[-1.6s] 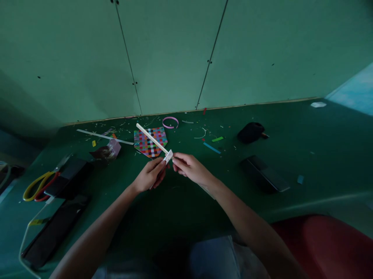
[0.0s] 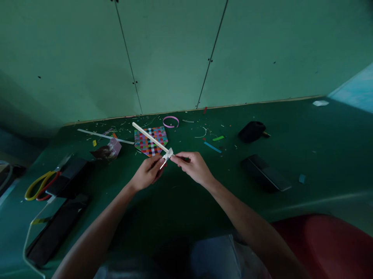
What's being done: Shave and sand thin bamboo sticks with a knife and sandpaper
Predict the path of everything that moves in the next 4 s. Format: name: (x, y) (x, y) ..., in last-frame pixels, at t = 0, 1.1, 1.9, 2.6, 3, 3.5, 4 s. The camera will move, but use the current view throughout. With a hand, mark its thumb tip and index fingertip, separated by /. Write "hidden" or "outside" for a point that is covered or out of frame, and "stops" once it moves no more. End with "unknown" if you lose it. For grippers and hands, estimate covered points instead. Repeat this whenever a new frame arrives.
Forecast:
flat pale bamboo stick: (164, 150) (167, 154) (165, 152) (174, 146) (166, 152) stops
utility knife with silver blade: (166, 158) (169, 161) (167, 159) (137, 143) (168, 160) stops
left hand: (166, 159)/(164, 168) (168, 161)/(168, 171) (167, 160)/(164, 169) (139, 143)/(141, 152) (169, 161)/(168, 170) stops
right hand: (171, 158)/(168, 160) (170, 162)/(165, 163) (171, 157)/(171, 164) (178, 153)/(172, 152) (172, 158)/(168, 159) (171, 156)/(173, 161) (172, 157)/(169, 159)

